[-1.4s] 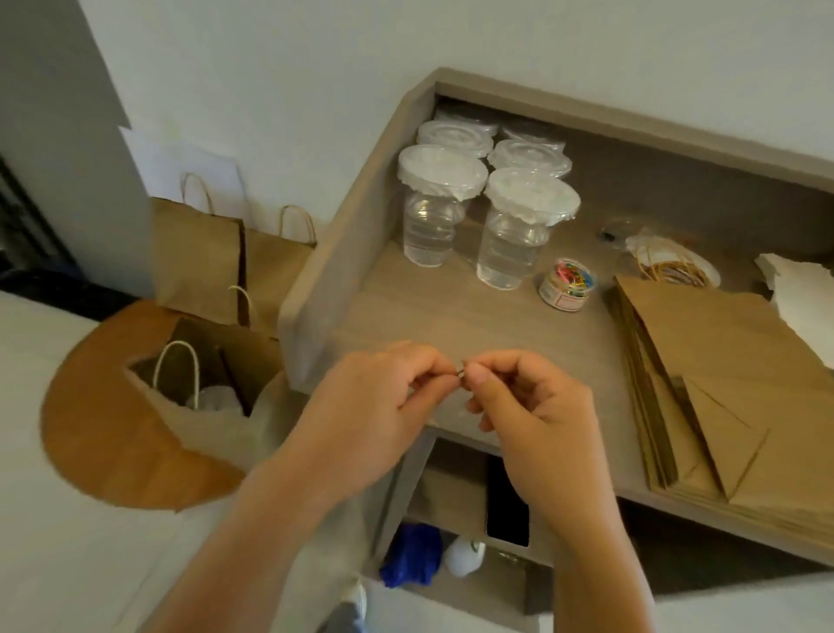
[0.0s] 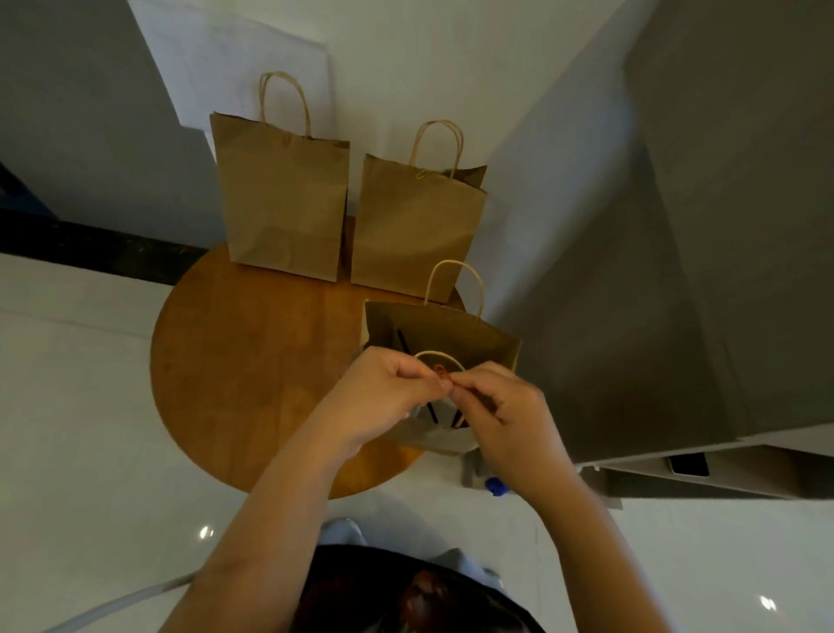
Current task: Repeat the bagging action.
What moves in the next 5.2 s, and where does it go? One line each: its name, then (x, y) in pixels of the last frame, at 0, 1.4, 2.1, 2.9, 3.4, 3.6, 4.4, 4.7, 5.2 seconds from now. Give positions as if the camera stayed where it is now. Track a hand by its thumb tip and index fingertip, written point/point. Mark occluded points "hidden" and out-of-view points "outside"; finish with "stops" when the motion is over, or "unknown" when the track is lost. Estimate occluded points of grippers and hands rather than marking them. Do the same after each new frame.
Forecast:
red paper clip: (442, 373) (482, 360) hidden hidden (430, 383) (430, 380) (438, 377) (440, 372) (432, 375)
brown paper bag: (440, 359) (424, 387) (426, 403) (425, 409) (419, 414) stops
left hand: (458, 377)/(464, 391) (375, 333)/(372, 304) (412, 435)/(416, 335) (432, 375)/(416, 373) (431, 384)/(422, 398) (433, 380)/(419, 395) (436, 378)/(426, 392) (436, 377)/(426, 390) (432, 375)/(420, 384)
right hand: (445, 388)/(432, 381) (481, 369)/(474, 376) (481, 369)/(473, 381) (467, 397)/(464, 397) (437, 375)/(428, 376) (437, 368)/(425, 368) (447, 365)/(444, 374) (447, 363)/(443, 369) (442, 380)/(436, 365)

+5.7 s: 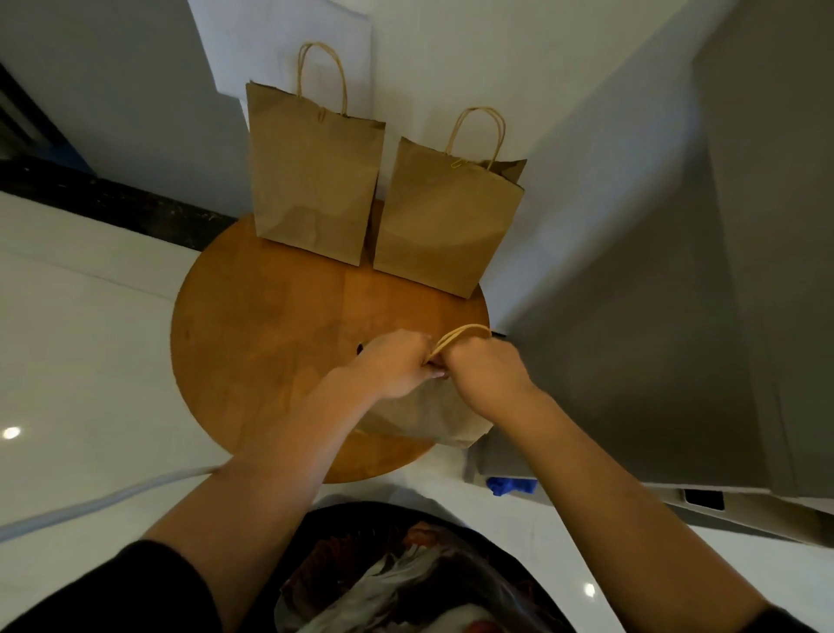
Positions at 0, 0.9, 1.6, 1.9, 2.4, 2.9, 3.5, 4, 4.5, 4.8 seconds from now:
brown paper bag: (427, 405) (284, 250) (279, 237) (294, 237) (301, 259) stops
left hand: (444, 368)/(432, 371) (213, 175)/(228, 184) (225, 154)/(231, 143) (223, 181)/(225, 175) (558, 439)/(539, 421) outside outside outside outside outside
right hand: (442, 354)/(433, 355) (271, 185)/(278, 187) (261, 164)/(266, 157) (295, 206)/(303, 219) (577, 473)/(573, 473) outside outside outside outside outside

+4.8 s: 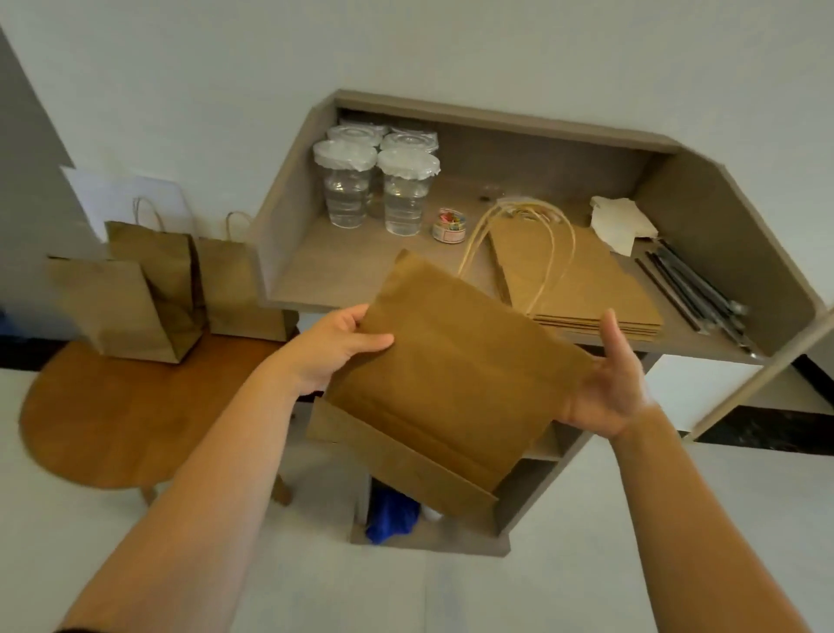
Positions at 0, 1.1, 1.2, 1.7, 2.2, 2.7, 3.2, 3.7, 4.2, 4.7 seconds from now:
brown paper bag: (450, 385) (252, 523) (260, 522) (283, 462) (288, 457) (256, 458) (231, 455) (211, 464) (199, 395) (180, 363)
left hand: (397, 330)/(408, 317) (228, 433)/(245, 423) (233, 433)/(250, 422) (318, 428)/(314, 407) (244, 451)/(248, 453) (155, 469)/(158, 480) (136, 490)/(137, 491) (86, 417)/(93, 397) (135, 361)/(145, 349) (121, 339)/(127, 338)
right hand: (582, 302)/(502, 328) (293, 479)/(269, 476) (286, 486)/(265, 476) (273, 447)/(267, 459) (303, 452)/(306, 459) (341, 440)/(345, 437) (317, 436)/(320, 442) (244, 413)/(245, 419) (209, 351)/(214, 354) (200, 323)/(197, 331)

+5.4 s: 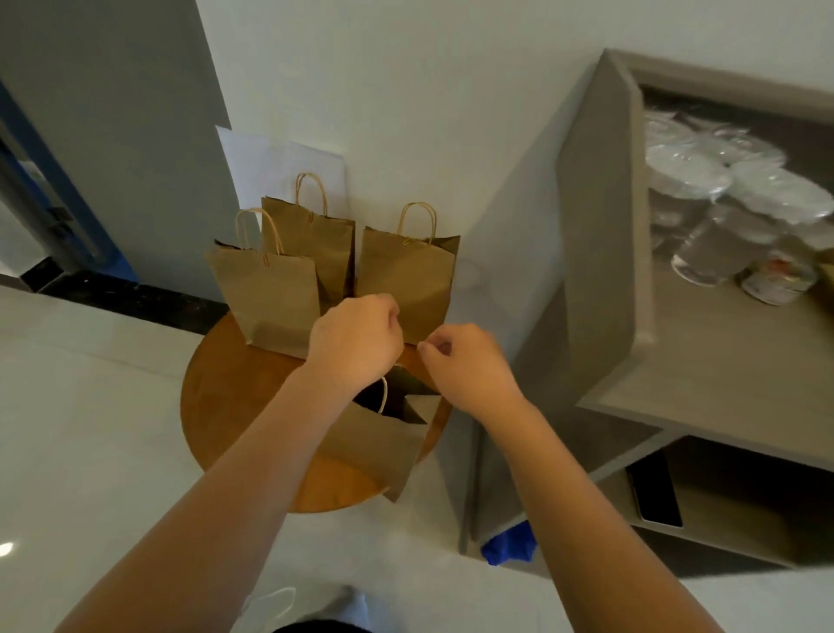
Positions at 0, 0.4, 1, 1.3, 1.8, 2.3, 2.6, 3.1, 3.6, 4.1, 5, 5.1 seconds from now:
brown paper bag: (378, 431) (378, 431) (378, 431) (378, 431) (378, 431) (378, 431) (378, 431) (378, 431) (361, 418) (380, 415) (384, 398) (385, 397)
lidded clear plastic cup: (743, 224) (743, 224) (743, 224) (736, 224) (778, 256) outside outside (409, 445) (398, 377) (397, 327) (388, 364) (379, 368)
left hand: (394, 306)/(399, 298) (611, 420)/(596, 410) (749, 309)/(721, 310) (721, 293)/(698, 276) outside/(726, 254) outside/(818, 407) outside/(711, 511) (385, 454)/(388, 391) (358, 362)/(362, 354) (376, 382)/(372, 364) (359, 429)/(366, 338) (359, 429)/(365, 339)
right hand: (423, 336)/(417, 351) (646, 453)/(628, 457) (797, 274)/(819, 237) (741, 203)/(797, 161) (790, 244)/(828, 200) outside outside/(696, 511) (399, 481)/(404, 361) (395, 415)/(414, 326) (402, 380)/(416, 296) (384, 419)/(402, 362) (374, 423)/(390, 368)

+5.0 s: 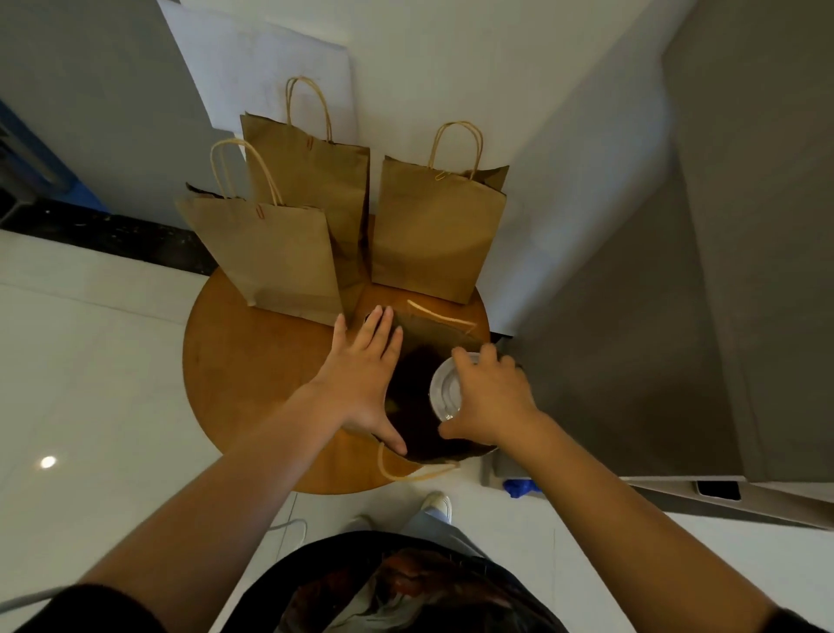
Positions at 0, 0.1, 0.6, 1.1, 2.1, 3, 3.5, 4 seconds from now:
brown paper bag: (427, 392) (429, 390) (435, 394) (431, 390) (419, 403) (403, 394) (396, 395) (439, 479)
lidded clear plastic cup: (453, 389) (438, 389) (398, 391) (411, 381) (411, 381) (411, 381) (411, 381) hidden
left hand: (407, 442)/(403, 321) (407, 443)/(402, 323) (411, 442)/(400, 324) (361, 376)/(383, 311) (396, 355)/(397, 361) (380, 369)/(382, 360) (413, 374)/(402, 299) (732, 286)/(742, 265)
right hand: (436, 428)/(449, 351) (421, 429)/(433, 354) (392, 421)/(403, 363) (425, 380)/(412, 373) (471, 391)/(476, 366) (446, 400)/(449, 379) (472, 381)/(468, 341) (705, 340)/(684, 323)

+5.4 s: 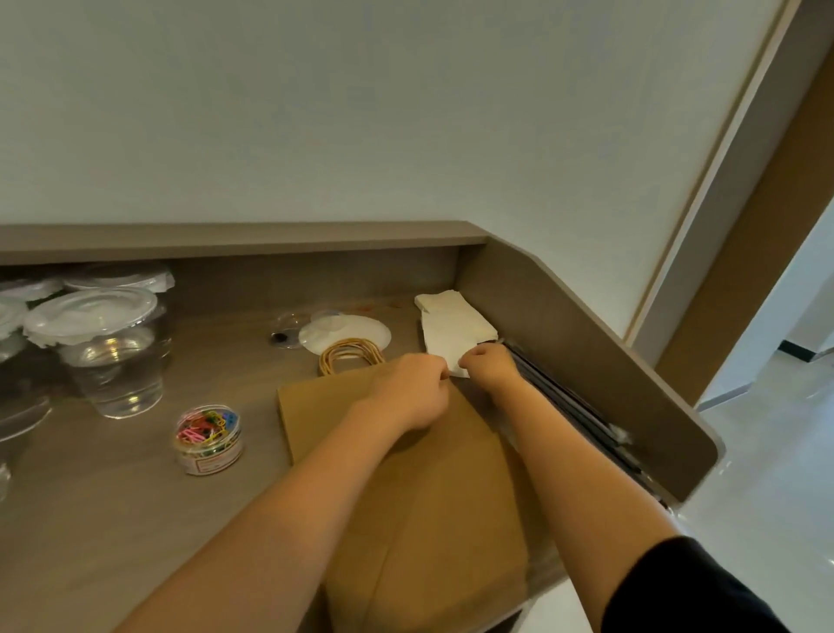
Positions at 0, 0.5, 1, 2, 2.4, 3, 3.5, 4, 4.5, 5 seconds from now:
white paper napkin: (452, 333) (452, 345) (463, 418) (428, 393) (231, 469) hidden hidden outside outside outside
wrapped black straw: hidden hidden hidden (418, 394) (208, 456) hidden hidden outside outside outside
left hand: (445, 377)/(449, 376) (442, 323)/(440, 319) (461, 373)/(462, 376) (417, 362)/(421, 350) (243, 408)/(262, 374) unknown
right hand: (462, 362)/(459, 362) (470, 323)/(462, 337) (463, 357)/(460, 366) (411, 375)/(417, 394) (208, 347)/(246, 320) unknown

